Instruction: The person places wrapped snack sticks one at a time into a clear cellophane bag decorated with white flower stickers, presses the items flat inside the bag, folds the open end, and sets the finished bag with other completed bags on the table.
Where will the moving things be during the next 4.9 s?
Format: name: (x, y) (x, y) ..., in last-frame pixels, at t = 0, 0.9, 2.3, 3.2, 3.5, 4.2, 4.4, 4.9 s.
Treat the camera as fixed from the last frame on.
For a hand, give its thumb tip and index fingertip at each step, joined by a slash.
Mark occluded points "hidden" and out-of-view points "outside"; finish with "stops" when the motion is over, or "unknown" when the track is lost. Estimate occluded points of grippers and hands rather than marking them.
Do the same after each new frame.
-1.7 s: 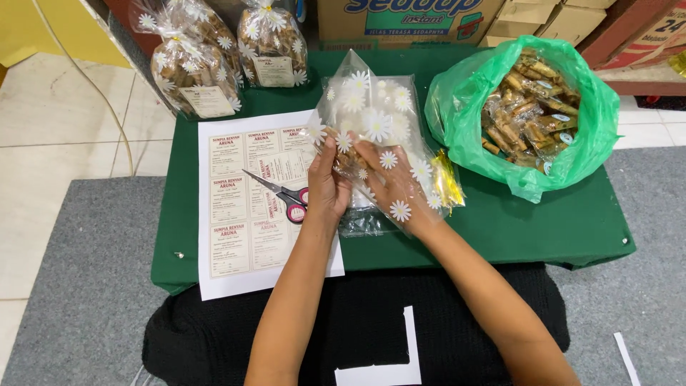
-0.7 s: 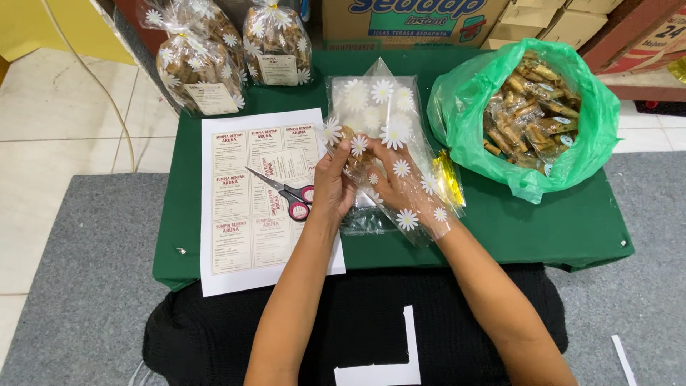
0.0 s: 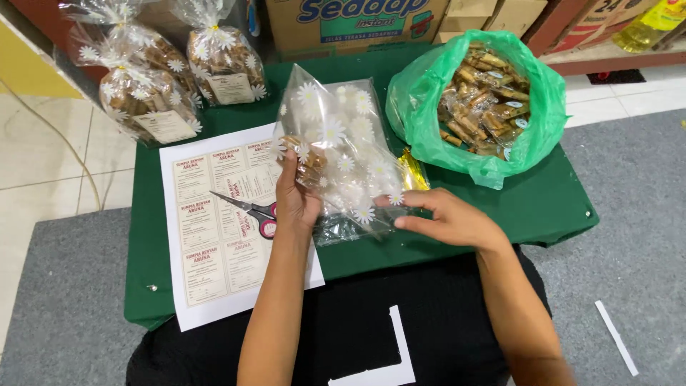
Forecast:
clear cellophane bag with white daisies: (338, 153) (333, 155) (340, 152) (345, 150) (346, 149) (359, 161) (358, 158) (365, 157)
wrapped snack stick packet: (309, 164) (311, 163) (314, 160) (314, 163) (314, 165) (325, 173) (328, 171) (329, 163)
wrapped snack stick packet: hidden hidden (450, 219) (358, 173) (344, 160) (324, 150) (326, 150) (334, 146)
left hand: (290, 153)/(298, 150) (291, 153)/(298, 146) (295, 155)/(303, 148) (294, 156)/(301, 153) (297, 156)/(301, 153) (318, 156)/(318, 153) (317, 154)/(318, 152) (314, 146)/(325, 150)
right hand: (400, 222)/(383, 208) (449, 97)/(451, 91) (475, 205)/(470, 197) (381, 183)/(385, 184) (369, 189)/(369, 178) (343, 169)/(333, 155) (348, 169)/(334, 157) (355, 168)/(341, 143)

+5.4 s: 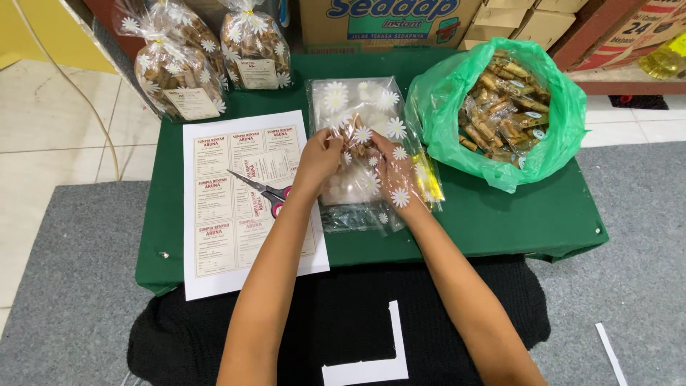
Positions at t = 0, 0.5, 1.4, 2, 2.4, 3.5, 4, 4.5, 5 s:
wrapped snack stick packet: hidden hidden hidden (499, 120) (494, 138) (471, 231) (437, 234) (424, 229) (407, 220)
left hand: (342, 140)/(337, 136) (335, 136)/(321, 125) (371, 136)/(365, 109) (487, 128)/(480, 117) (500, 114)/(488, 117) (459, 234)/(467, 218) (401, 243)/(404, 240) (388, 233)/(395, 207) (399, 241)/(394, 208)
right hand: (372, 150)/(368, 131) (370, 155)/(365, 134) (414, 231)/(403, 225) (488, 126)/(487, 115) (487, 125)/(485, 123) (464, 235)/(480, 206) (451, 248)/(458, 243) (435, 242)/(446, 237) (413, 233)/(404, 227)

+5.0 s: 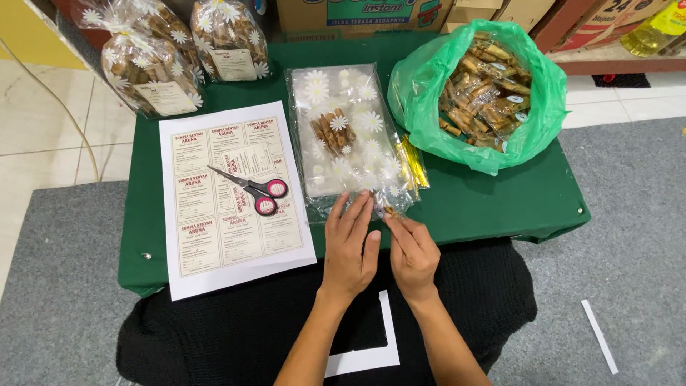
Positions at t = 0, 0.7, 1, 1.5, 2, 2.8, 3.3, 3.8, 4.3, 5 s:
wrapped snack stick packet: (386, 209) (383, 172) (372, 162) (377, 158) (359, 135) (344, 126) (347, 120) stops
left hand: (379, 231)/(373, 198) (378, 234)/(373, 199) (377, 231)/(373, 197) (383, 232)/(379, 198) (379, 230)/(374, 197) (373, 224)/(372, 194) (369, 223)/(367, 195) (362, 223)/(360, 196) (401, 221)/(408, 205) (473, 180)/(473, 160)
right hand: (394, 222)/(384, 216) (374, 219)/(377, 197) (365, 228)/(372, 189) (373, 209)/(383, 174) (360, 185)/(359, 156) (352, 160)/(351, 135) (357, 158)/(355, 124) (359, 186)/(360, 146) (405, 221)/(392, 209) (513, 172)/(502, 158)

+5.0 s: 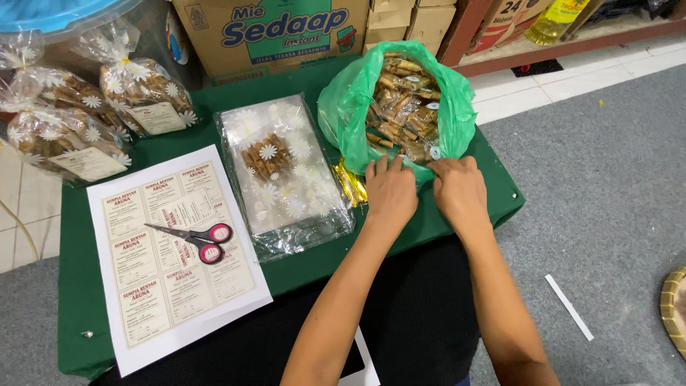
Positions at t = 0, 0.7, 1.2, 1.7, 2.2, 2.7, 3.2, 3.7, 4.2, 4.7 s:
wrapped snack stick packet: hidden hidden (419, 147) (410, 145) (402, 141) (387, 182) (367, 226) (343, 254) (329, 248) (313, 221)
left hand: (407, 189)/(404, 170) (416, 156)/(413, 145) (411, 146)/(404, 151) (397, 142)/(398, 140) (386, 149)/(388, 134) (391, 190)/(386, 173) (358, 237)/(350, 203) (298, 264)/(285, 228) (302, 234)/(300, 223) (305, 228)/(306, 221)
right hand: (439, 176)/(426, 165) (442, 163)/(438, 152) (435, 158)/(433, 147) (427, 162)/(425, 150) (431, 142)/(427, 128) (405, 183)/(406, 173) (385, 235)/(390, 238) (365, 267)/(356, 253) (334, 272)/(329, 253) (319, 265)/(310, 236)

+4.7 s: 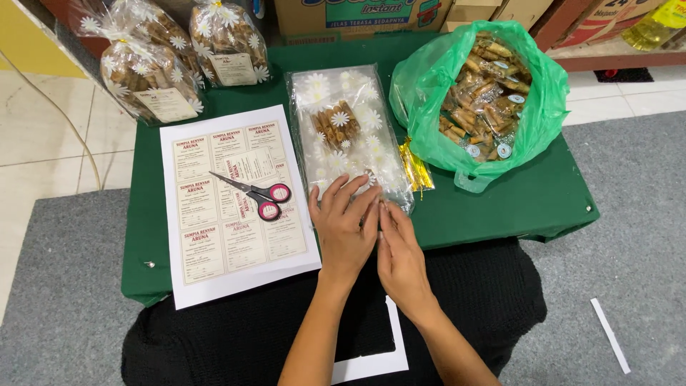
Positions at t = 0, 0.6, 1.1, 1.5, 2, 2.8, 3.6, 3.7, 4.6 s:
wrapped snack stick packet: (377, 193) (384, 158) (369, 133) (359, 118) stops
wrapped snack stick packet: hidden hidden hidden hidden hidden hidden (501, 120) (502, 119) (471, 155)
left hand: (378, 197)/(381, 189) (379, 197)/(382, 188) (378, 198)/(381, 189) (378, 199)/(381, 191) (377, 201)/(380, 192) (397, 201)/(395, 183) (492, 126)/(499, 106) (494, 124)/(502, 106) (462, 158)/(440, 131)
right hand: (383, 235)/(380, 206) (368, 223)/(384, 169) (360, 193)/(368, 148) (375, 188)/(373, 182) (367, 187)/(361, 187) (394, 225)/(384, 190) (507, 128)/(507, 102) (505, 127)/(507, 100) (491, 171)/(499, 160)

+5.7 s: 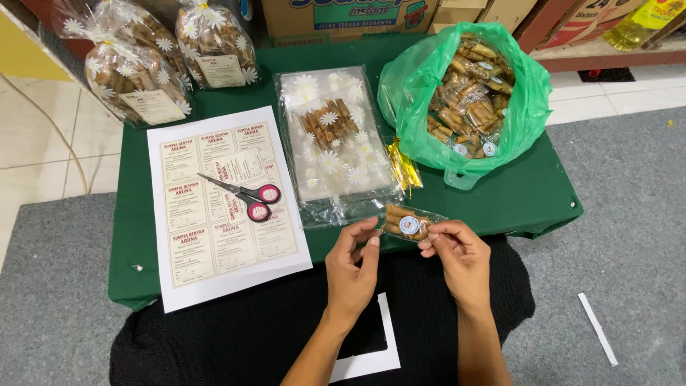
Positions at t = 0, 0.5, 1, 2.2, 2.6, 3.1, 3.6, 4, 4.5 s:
wrapped snack stick packet: (407, 224) (391, 203) (383, 184) (371, 155) (362, 133) (346, 111) stops
left hand: (377, 242)/(375, 225) (353, 218)/(369, 199) (355, 218)/(365, 186) (377, 219)/(374, 187) (375, 217)/(372, 185) (376, 216)/(372, 186) (374, 215)/(371, 186) (376, 217)/(373, 188) (438, 199)/(444, 180)
right hand: (432, 238)/(431, 229) (411, 219)/(409, 204) (387, 198)/(390, 192) (356, 207)/(366, 172) (350, 183)/(366, 147) (345, 177)/(358, 143) (351, 185)/(360, 152) (356, 188)/(361, 156) (439, 204)/(427, 191)

